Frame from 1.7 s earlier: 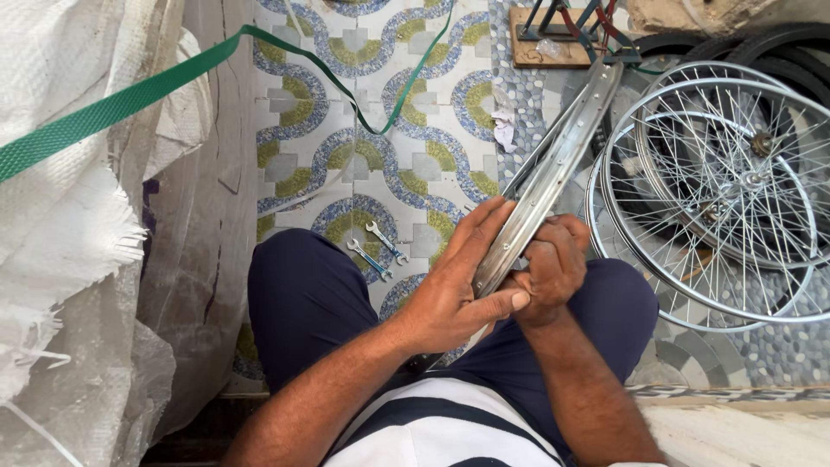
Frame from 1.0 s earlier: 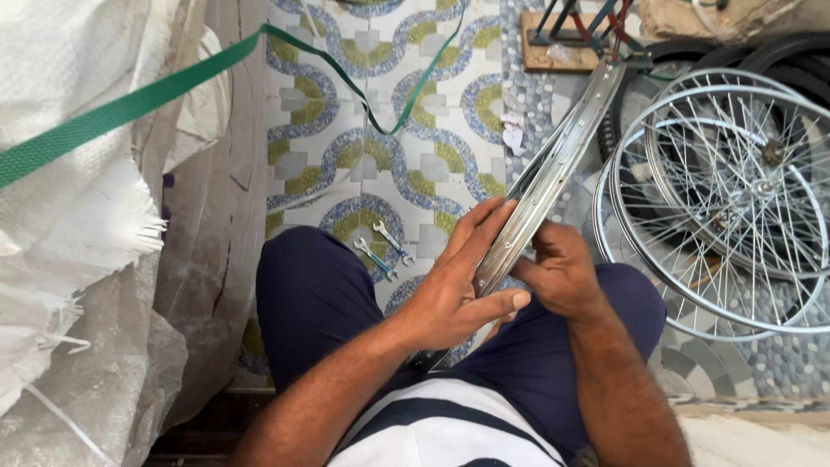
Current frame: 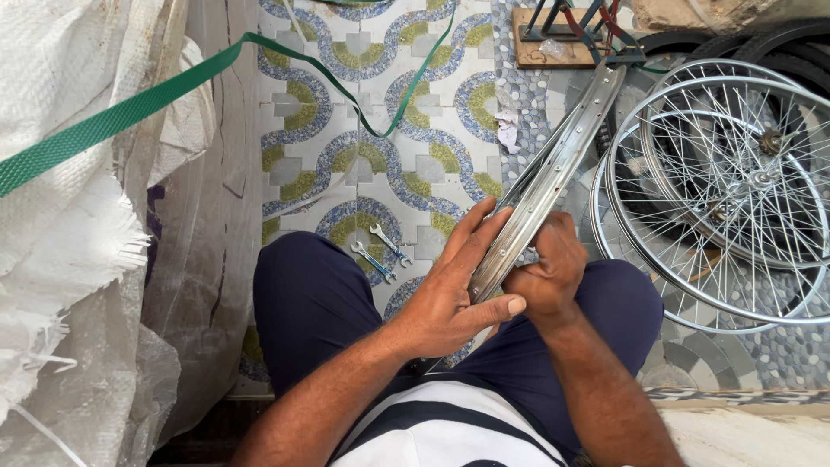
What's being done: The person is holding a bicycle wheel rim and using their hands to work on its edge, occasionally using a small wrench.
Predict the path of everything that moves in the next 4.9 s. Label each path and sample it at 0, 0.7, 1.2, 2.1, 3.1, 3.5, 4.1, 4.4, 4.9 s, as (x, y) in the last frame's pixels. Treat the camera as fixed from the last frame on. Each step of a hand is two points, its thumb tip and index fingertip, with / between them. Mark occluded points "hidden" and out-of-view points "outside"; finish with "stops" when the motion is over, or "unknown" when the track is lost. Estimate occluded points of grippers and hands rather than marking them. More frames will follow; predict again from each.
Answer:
silver spoked bicycle wheel: (534, 197) (523, 194) (523, 193) (527, 199) (539, 215) (536, 212) (538, 225) stops
small round metal spoke wrench: hidden hidden (528, 251) hidden hidden (554, 260) (555, 250) (553, 253) (548, 257)
left hand: (523, 306)/(502, 212) (517, 299)/(496, 203) (516, 295)/(499, 207) (516, 310)/(503, 222) (512, 341)/(505, 257) (483, 333)/(478, 264) (473, 354)/(460, 313) (468, 357)/(455, 322) (463, 355)/(452, 326)
right hand: (500, 246)/(510, 224) (511, 249)/(503, 229) (493, 249)/(499, 225) (501, 266)/(499, 238) (524, 300)/(516, 268) (550, 281)/(561, 257) (547, 260)/(554, 238) (555, 228)/(531, 211) (497, 248)/(532, 228)

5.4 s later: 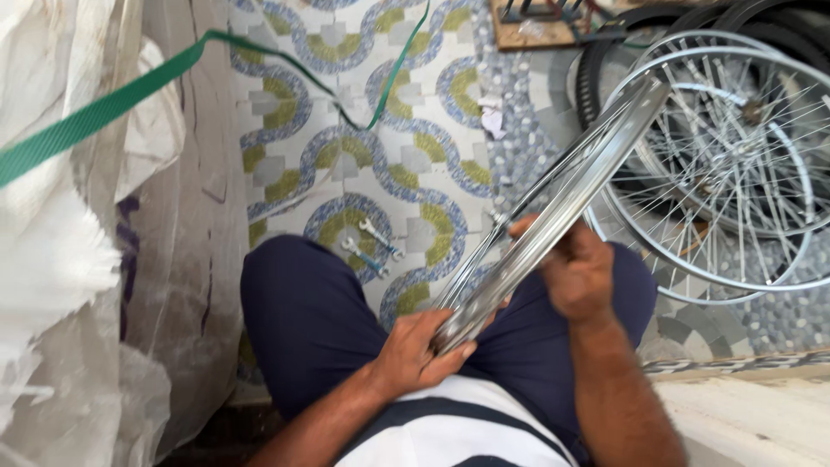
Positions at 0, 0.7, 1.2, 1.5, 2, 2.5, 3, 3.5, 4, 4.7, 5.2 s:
silver spoked bicycle wheel: (545, 218) (575, 211) (560, 206) (558, 204) (540, 202) (528, 197) (532, 197) (531, 195) (533, 198) (534, 199) (528, 205)
small round metal spoke wrench: (591, 241) (660, 221) (574, 249) (529, 273) (531, 269) (532, 264) (534, 260) hidden hidden hidden hidden
left hand: (470, 349)/(458, 315) (477, 333)/(463, 269) (480, 309)/(468, 277) (518, 306)/(492, 258) (509, 314)/(477, 260) (507, 321)/(473, 273) (510, 321)/(474, 278) (509, 323)/(475, 275) (514, 322)/(479, 275) (513, 320)/(478, 274) (504, 331)/(468, 278)
right hand: (527, 247)/(534, 223) (675, 236)/(679, 225) (591, 269)/(599, 248) (511, 276)/(516, 257) (516, 268)/(508, 218) (512, 272)/(507, 227) (481, 252)/(513, 228) (532, 246)/(510, 222) (476, 249)/(511, 227) (508, 268)/(505, 233) (508, 252)/(515, 230)

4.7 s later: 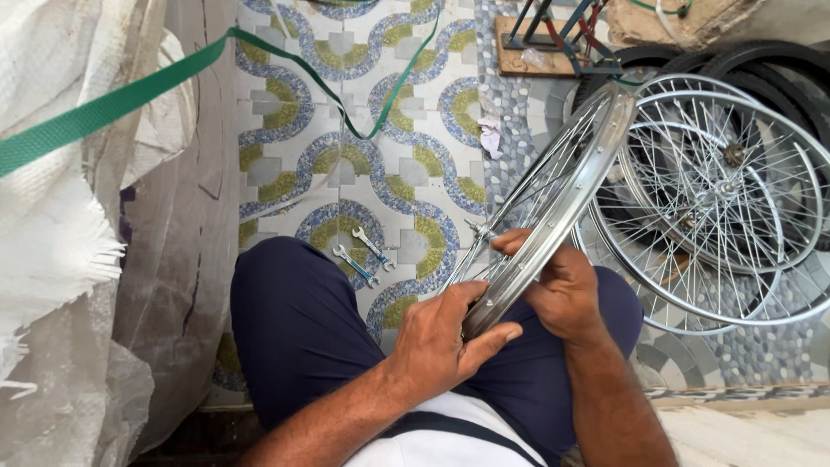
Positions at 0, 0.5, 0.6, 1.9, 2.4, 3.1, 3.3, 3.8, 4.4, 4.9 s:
silver spoked bicycle wheel: (541, 217) (536, 222) (535, 226) (532, 230) (532, 222) (531, 222) (534, 221) (536, 225) (529, 229) (541, 239)
small round metal spoke wrench: hidden hidden hidden hidden (530, 278) hidden hidden hidden (575, 232) (522, 283)
left hand: (514, 334)/(481, 287) (506, 344)/(472, 290) (476, 365)/(448, 311) (490, 337)/(476, 275) (494, 332)/(478, 280) (487, 337)/(475, 280) (489, 338)/(476, 282) (497, 337)/(481, 281) (451, 363)/(447, 304) (474, 334)/(466, 283)
right hand: (510, 282)/(509, 248) (511, 267)/(518, 245) (539, 278)/(519, 249) (541, 251)/(522, 238) (492, 244)/(526, 267) (483, 262)/(513, 242) (489, 265)/(526, 262) (501, 274)/(505, 249) (584, 247)/(583, 236) (527, 285)/(530, 260)

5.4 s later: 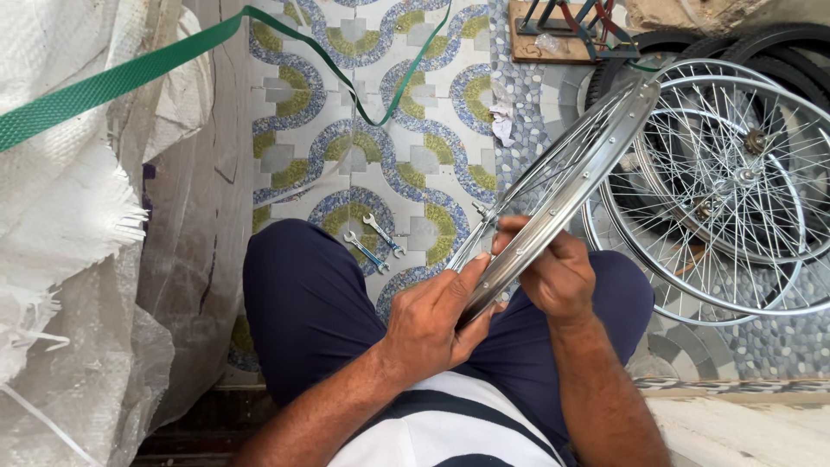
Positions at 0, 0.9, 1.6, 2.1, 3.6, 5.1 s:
silver spoked bicycle wheel: (545, 210) (547, 208) (547, 207) (545, 202) (562, 208) (550, 194)
left hand: (493, 308)/(481, 255) (467, 335)/(456, 277) (475, 327)/(469, 273) (477, 318)/(480, 248) (532, 317)/(511, 220) (552, 293)/(530, 189)
right hand: (539, 241)/(515, 221) (537, 249)/(537, 230) (566, 262)/(572, 243) (558, 261)/(563, 241) (522, 261)/(509, 241) (534, 260)/(520, 214)

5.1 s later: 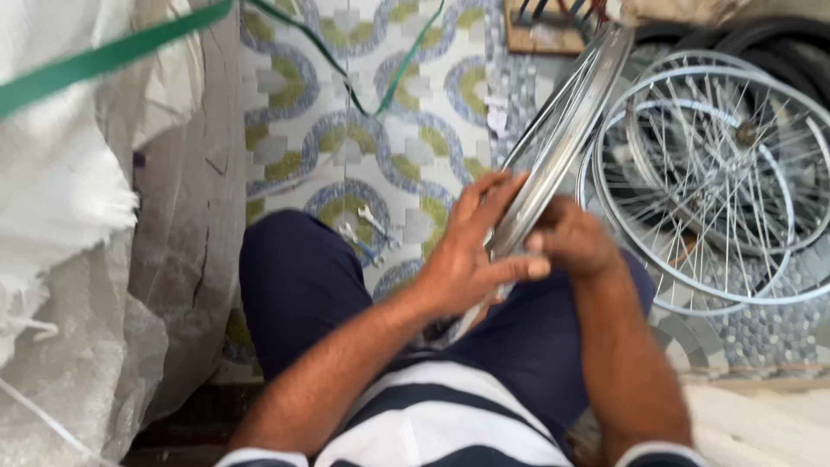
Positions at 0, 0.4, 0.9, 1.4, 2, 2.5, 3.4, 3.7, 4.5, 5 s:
silver spoked bicycle wheel: (538, 175) (554, 168) (545, 161) (544, 165) (535, 167) (532, 161) (498, 231) (503, 228) (548, 215) (567, 201)
small round metal spoke wrench: hidden (552, 215) hidden hidden (530, 234) (530, 212) hidden hidden hidden (595, 207)
left hand: (541, 273)/(519, 172) (554, 254)/(540, 157) (537, 261)/(525, 158) (531, 279)/(520, 181) (528, 284)/(514, 186) (464, 275)/(472, 204) (478, 279)/(467, 217) (450, 340)/(453, 277) (499, 304)/(502, 231) (500, 338)/(496, 251)
right hand: (524, 244)/(510, 200) (525, 195)/(551, 201) (503, 229)/(509, 188) (489, 211)/(508, 187) (499, 218)/(513, 209) (531, 226)/(529, 208) (563, 154)/(558, 158) (560, 182)/(554, 185) (575, 187)/(560, 201) (598, 219)/(597, 211)

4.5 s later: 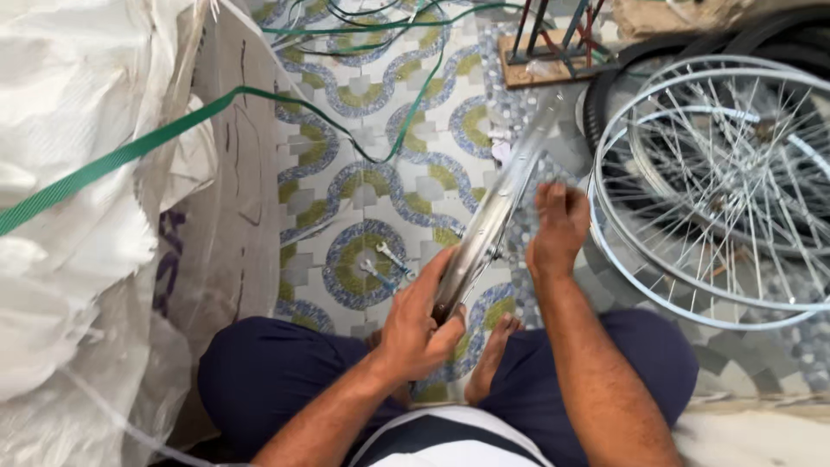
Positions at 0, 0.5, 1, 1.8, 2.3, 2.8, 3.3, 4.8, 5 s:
silver spoked bicycle wheel: (493, 221) (506, 205) (520, 193) (500, 187) (469, 197) (446, 196) (446, 195) (455, 198) (468, 196)
small round metal spoke wrench: hidden (546, 204) (560, 180) (489, 261) (467, 267) hidden hidden hidden hidden
left hand: (460, 309)/(450, 242) (467, 341)/(448, 260) (461, 325)/(457, 279) (480, 299)/(458, 217) (458, 315)/(429, 232) (443, 314)/(416, 228) (439, 317)/(420, 233) (449, 316)/(432, 231) (455, 317)/(438, 232)
right hand: (557, 184)/(547, 200) (549, 216)/(553, 208) (563, 195)/(564, 190) (491, 263)/(484, 240) (448, 272)/(450, 249) (453, 274)/(454, 239) (460, 278)/(457, 244) (468, 273)/(466, 231) (453, 267)/(460, 235)

